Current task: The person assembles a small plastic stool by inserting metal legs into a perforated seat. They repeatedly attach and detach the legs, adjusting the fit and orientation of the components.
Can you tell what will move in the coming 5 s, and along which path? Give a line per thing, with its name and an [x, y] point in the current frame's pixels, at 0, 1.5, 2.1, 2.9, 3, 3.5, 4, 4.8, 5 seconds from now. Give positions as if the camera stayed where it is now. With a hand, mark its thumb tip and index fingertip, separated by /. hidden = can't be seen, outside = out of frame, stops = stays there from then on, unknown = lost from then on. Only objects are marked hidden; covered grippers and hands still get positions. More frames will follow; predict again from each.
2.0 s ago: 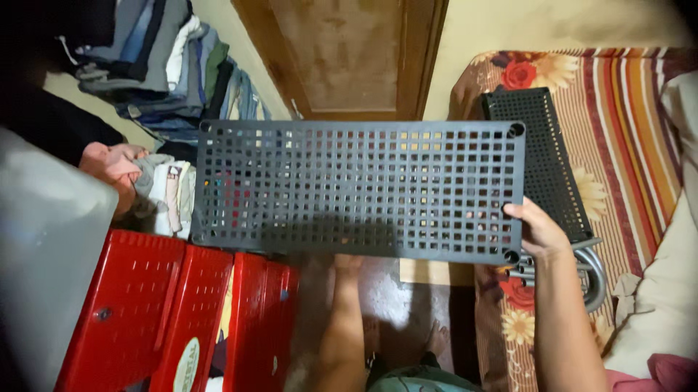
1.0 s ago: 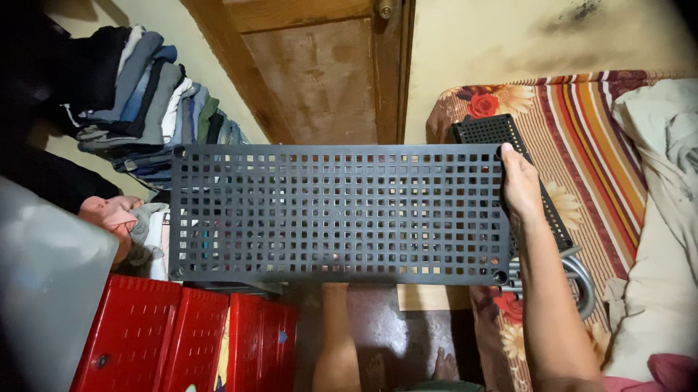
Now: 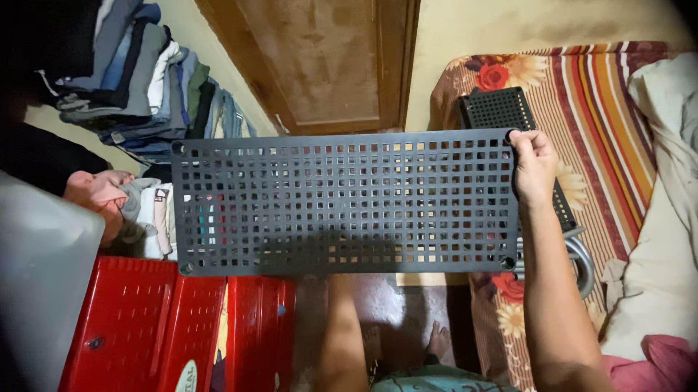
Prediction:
black perforated plastic rack with metal legs: [345, 203] [392, 177] [380, 184] [341, 175] [350, 172] [379, 165] [402, 189] [386, 231] [380, 227]
left hand: [340, 226]/[341, 221] [363, 224]/[362, 223] [355, 228]/[362, 216] [369, 222]/[372, 216] [368, 224]/[369, 220] [334, 241]/[329, 227] [314, 219]/[327, 212] [292, 159]/[315, 160] [302, 165]/[313, 161]
right hand: [516, 134]/[515, 140] [375, 93]/[390, 114] [247, 107]/[280, 116] [269, 55]/[269, 87] [290, 52]/[291, 81] [447, 28]/[428, 57] [456, 62]/[443, 94] [433, 116]/[425, 144] [437, 117]/[431, 139]

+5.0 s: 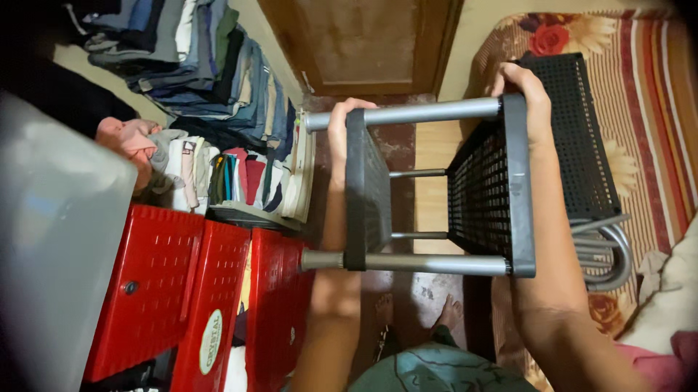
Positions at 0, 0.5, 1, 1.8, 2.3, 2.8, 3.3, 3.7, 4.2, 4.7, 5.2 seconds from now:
black perforated plastic rack with metal legs: [434, 187] [439, 195] [442, 166] [411, 174] [390, 168] [419, 116] [433, 129] [424, 146] [410, 162] [420, 176] [410, 145]
left hand: [357, 115]/[369, 112] [346, 109]/[369, 101] [326, 98]/[329, 84] [482, 61]/[456, 99] [451, 55]/[429, 88] [456, 154]/[437, 170] [533, 155]/[464, 195] [518, 141]/[476, 168] [487, 132]/[455, 137] [463, 128]/[437, 162] [437, 94]/[417, 130]
right hand: [513, 69]/[500, 96] [529, 74]/[499, 107] [562, 35]/[526, 73] [512, 52]/[493, 84] [481, 41]/[458, 75] outside/[507, 10] outside/[506, 9] outside/[470, 21] [462, 74]/[441, 95] [487, 80]/[464, 119] [474, 68]/[465, 107]

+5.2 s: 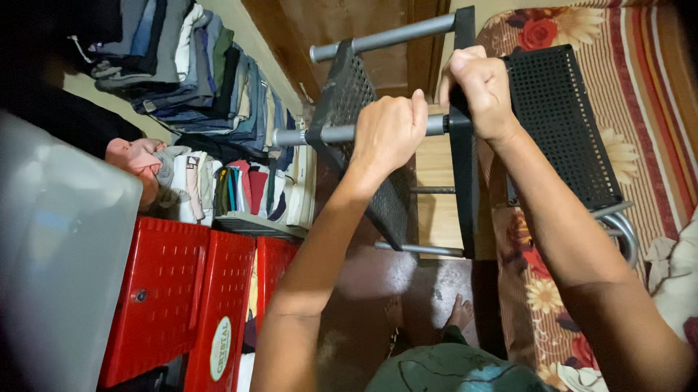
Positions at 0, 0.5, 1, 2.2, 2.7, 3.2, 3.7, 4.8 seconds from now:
black perforated plastic rack with metal legs: [401, 142] [401, 127] [392, 129] [395, 134] [401, 146] [414, 157] [418, 161] [438, 151]
left hand: [423, 91]/[408, 127] [432, 74]/[418, 115] [428, 68]/[427, 111] [446, 133]/[423, 115] [425, 113]/[420, 106] [399, 78]/[400, 73] [354, 179]/[350, 169] [368, 132]/[345, 106]
right hand: [456, 63]/[451, 101] [473, 40]/[461, 92] [451, 35]/[443, 75] [453, 28]/[445, 15] [468, 97]/[477, 66] [499, 97]/[475, 115] [505, 94]/[474, 108] [496, 91]/[487, 113]

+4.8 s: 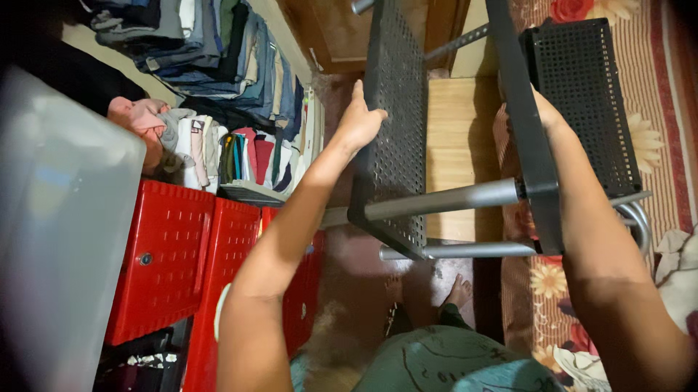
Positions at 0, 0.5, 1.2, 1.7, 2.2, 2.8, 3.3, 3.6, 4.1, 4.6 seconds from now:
black perforated plastic rack with metal legs: [453, 136] [464, 146] [462, 152] [452, 182] [447, 184] [435, 228] [429, 218] [419, 203] [412, 199] [414, 196]
left hand: [383, 112]/[359, 83] [422, 134]/[407, 110] [475, 175]/[461, 140] [504, 191]/[552, 148] [505, 179]/[521, 148] [465, 157]/[489, 109] [449, 148]/[441, 146] [450, 138]/[439, 133] [442, 140]/[436, 133] [451, 129]/[443, 122]
right hand: [518, 75]/[507, 98] [521, 112]/[511, 123] [503, 120]/[492, 131] [501, 129]/[489, 139] [492, 131]/[480, 140] [480, 104]/[465, 136] [506, 90]/[483, 134] [500, 94]/[478, 126] [498, 101]/[489, 116] [494, 80]/[477, 114]

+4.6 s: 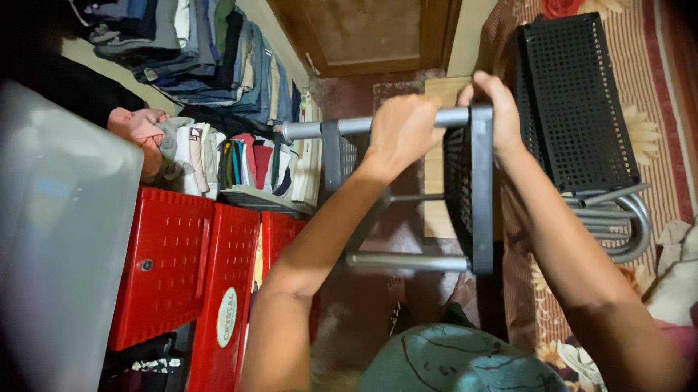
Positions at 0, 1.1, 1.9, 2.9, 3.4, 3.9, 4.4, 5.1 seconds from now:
black perforated plastic rack with metal legs: [406, 191] [401, 130] [407, 127] [402, 158] [407, 153] [406, 155] [411, 147] [423, 113]
left hand: [440, 123]/[432, 116] [463, 129]/[462, 126] [479, 172]/[438, 180] [424, 132]/[413, 163] [433, 124]/[417, 157] [439, 125]/[425, 158] [415, 110]/[420, 124] [440, 170]/[437, 178]
right hand: [481, 73]/[465, 107] [492, 8]/[473, 38] [489, 12]/[466, 28] [452, 96]/[446, 133] [475, 89]/[460, 130] [483, 93]/[462, 120] [429, 80]/[430, 117] [437, 16]/[430, 60]

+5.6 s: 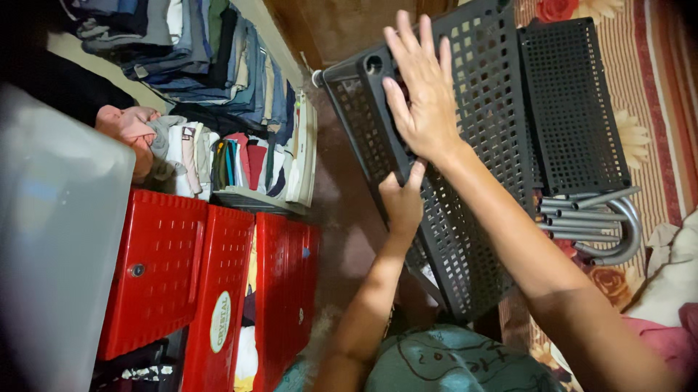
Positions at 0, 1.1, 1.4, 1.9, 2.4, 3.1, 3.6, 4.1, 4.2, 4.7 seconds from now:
black perforated plastic rack with metal legs: [442, 152] [432, 146] [421, 146] [426, 150] [420, 143] [407, 142] [410, 143] [409, 133] [417, 127] [422, 104]
left hand: [421, 160]/[423, 166] [390, 158]/[394, 149] [422, 211]/[424, 196] [447, 216]/[450, 202] [484, 231]/[481, 208] [448, 201]/[451, 192] [440, 202]/[446, 189] [446, 198]/[448, 179] [449, 195]/[450, 174] [464, 191]/[466, 162]
right hand: [387, 81]/[390, 32] [512, 112]/[507, 140] [487, 85]/[491, 116] [442, 75]/[452, 99] [439, 69]/[452, 101] [512, 142]/[555, 116] [531, 160]/[513, 145] [556, 143]/[517, 138] [548, 150]/[519, 147] [541, 205]/[542, 210]

